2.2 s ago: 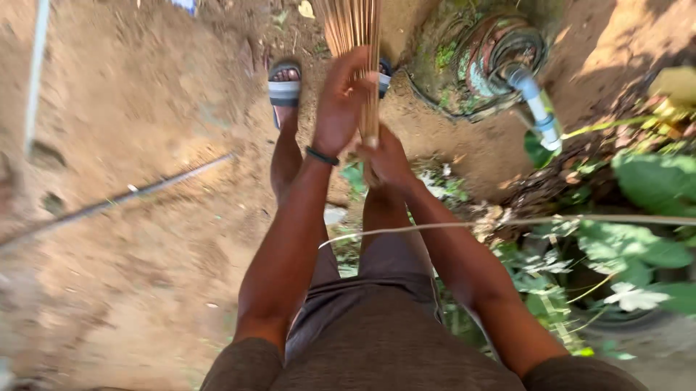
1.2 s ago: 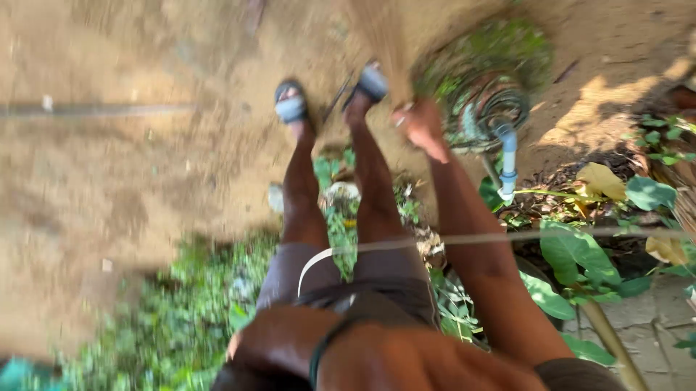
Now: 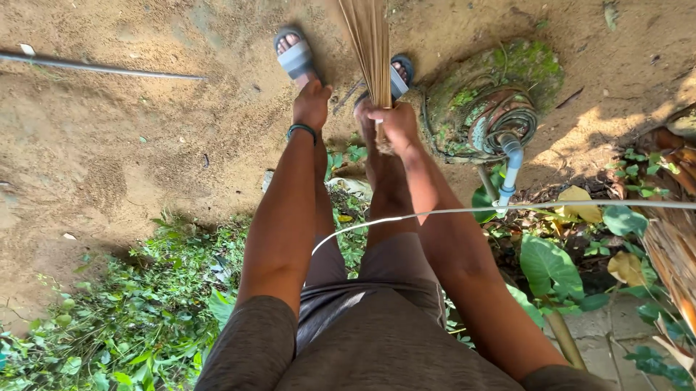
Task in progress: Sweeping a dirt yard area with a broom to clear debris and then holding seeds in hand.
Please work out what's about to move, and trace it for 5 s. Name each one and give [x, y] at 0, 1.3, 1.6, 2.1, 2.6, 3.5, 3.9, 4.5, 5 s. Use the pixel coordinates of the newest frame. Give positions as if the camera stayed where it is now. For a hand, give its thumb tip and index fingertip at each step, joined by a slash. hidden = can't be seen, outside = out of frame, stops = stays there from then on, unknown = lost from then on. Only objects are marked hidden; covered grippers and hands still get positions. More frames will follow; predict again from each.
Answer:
stick broom: [373, 54] outside outside outside outside outside outside outside outside
left hand: [329, 85]/[323, 90] [270, 38]/[271, 32] [273, 17]/[271, 13] outside outside outside outside outside outside
right hand: [369, 109]/[366, 113] [289, 49]/[294, 35] [324, 2]/[330, 8] [317, 40]/[318, 44] outside outside/[253, 4] outside outside outside

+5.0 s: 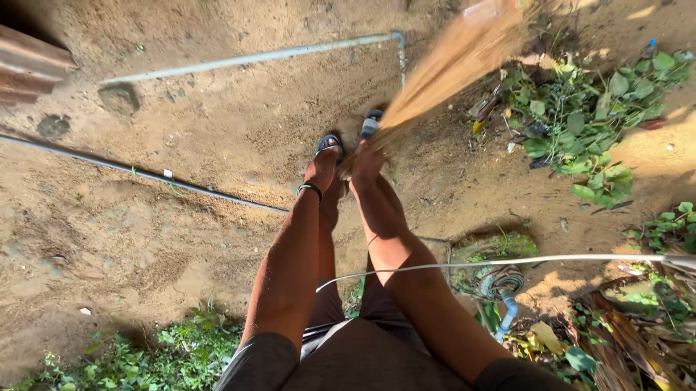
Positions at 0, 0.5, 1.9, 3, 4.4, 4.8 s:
stick broom: [435, 85] [442, 77] [341, 20] [475, 77] outside [476, 37]
red wrapper: [520, 4] outside [527, 13] stops
left hand: [336, 148]/[334, 150] [333, 129]/[331, 139] [282, 81]/[281, 93] [369, 79]/[358, 80] outside/[397, 0] outside
right hand: [366, 136]/[361, 139] [389, 113]/[386, 119] [293, 101]/[295, 106] [411, 116]/[403, 121] [424, 34]/[421, 32] [441, 66]/[429, 65]

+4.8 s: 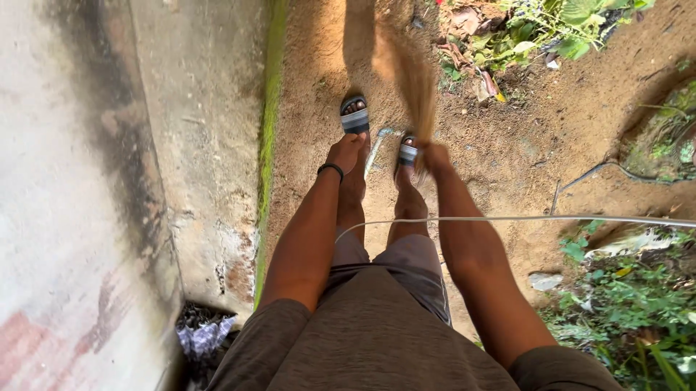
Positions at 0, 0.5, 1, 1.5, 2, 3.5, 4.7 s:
stick broom: [419, 98] [422, 99] [501, 55] [473, 87] outside outside [402, 103]
pile of green weeds and leaves: [538, 30] [538, 30] [538, 30] [530, 23] outside hidden hidden
left hand: [364, 133]/[358, 139] [378, 134]/[374, 133] [411, 106]/[400, 107] [411, 105]/[405, 103] [443, 44]/[429, 53] outside/[389, 11] [405, 67]/[383, 67]
right hand: [421, 142]/[415, 146] [421, 152]/[420, 152] [456, 101]/[462, 100] [414, 135]/[420, 140] [428, 65]/[443, 64] outside [337, 120]/[338, 116]

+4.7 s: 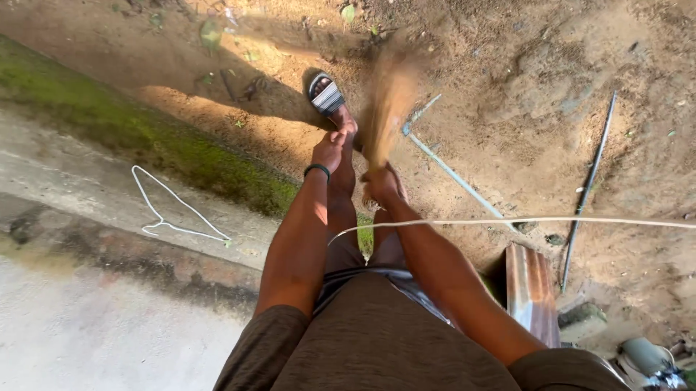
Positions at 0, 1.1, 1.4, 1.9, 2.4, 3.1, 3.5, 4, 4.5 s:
stick broom: [386, 114] [346, 89] [372, 87] [354, 81] [337, 67] [435, 57] [382, 17] outside outside
left hand: [347, 131]/[343, 135] [337, 134]/[323, 135] [336, 130]/[320, 129] [330, 118]/[316, 117] [332, 112]/[325, 115] [340, 94]/[334, 98] [352, 73]/[339, 75] [396, 40]/[365, 34] [412, 43]/[401, 33]
right hand: [367, 184]/[365, 180] [350, 167]/[365, 153] [344, 184]/[360, 173] [356, 182]/[369, 158] [361, 165]/[370, 159] [387, 136]/[396, 124] [408, 139]/[413, 116] [418, 93]/[425, 54] [457, 66]/[458, 63]

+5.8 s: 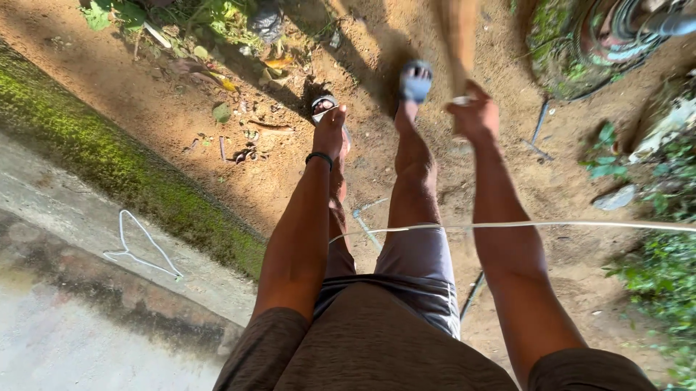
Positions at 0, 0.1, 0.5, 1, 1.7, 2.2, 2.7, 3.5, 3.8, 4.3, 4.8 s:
stick broom: [461, 46] [510, 34] [377, 33] outside [325, 34] [316, 5] [276, 81] [323, 115] [301, 129] [339, 148] [334, 169]
left hand: [344, 108]/[343, 106] [350, 106]/[348, 106] [380, 95]/[374, 101] [389, 78]/[379, 81] [367, 128]/[369, 131] [353, 148]/[356, 146] [343, 163]/[347, 158] [348, 160]/[357, 156] [346, 162]/[358, 155] [360, 168]/[368, 166] [348, 172]/[358, 166]
right hand: [442, 108]/[465, 80] [467, 98]/[493, 72] [457, 104]/[452, 61] [591, 0]/outside [385, 61]/[376, 41] [371, 44]/[362, 29] [334, 100]/[319, 82] [377, 181]/[378, 166] [353, 179]/[352, 176] [391, 158]/[383, 163] [388, 178]/[394, 177]

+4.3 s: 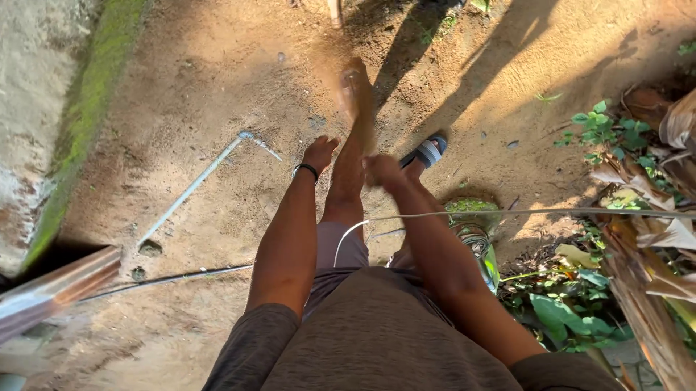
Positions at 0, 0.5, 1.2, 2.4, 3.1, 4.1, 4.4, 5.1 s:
stick broom: [357, 109] [328, 109] [355, 48] [472, 49] [546, 31] outside outside outside
left hand: [338, 134]/[332, 137] [334, 127]/[331, 129] [311, 121]/[314, 138] [341, 87]/[334, 98] [471, 61]/[449, 60] [479, 73]/[459, 65] [485, 66]/[465, 61] [474, 47]/[453, 42]
right hand: [373, 166]/[362, 159] [354, 171]/[353, 175] [345, 112]/[338, 118] [468, 127]/[464, 125] [554, 145]/[563, 117] [558, 84]/[554, 83] [555, 75]/[559, 64] [547, 24]/[546, 26]

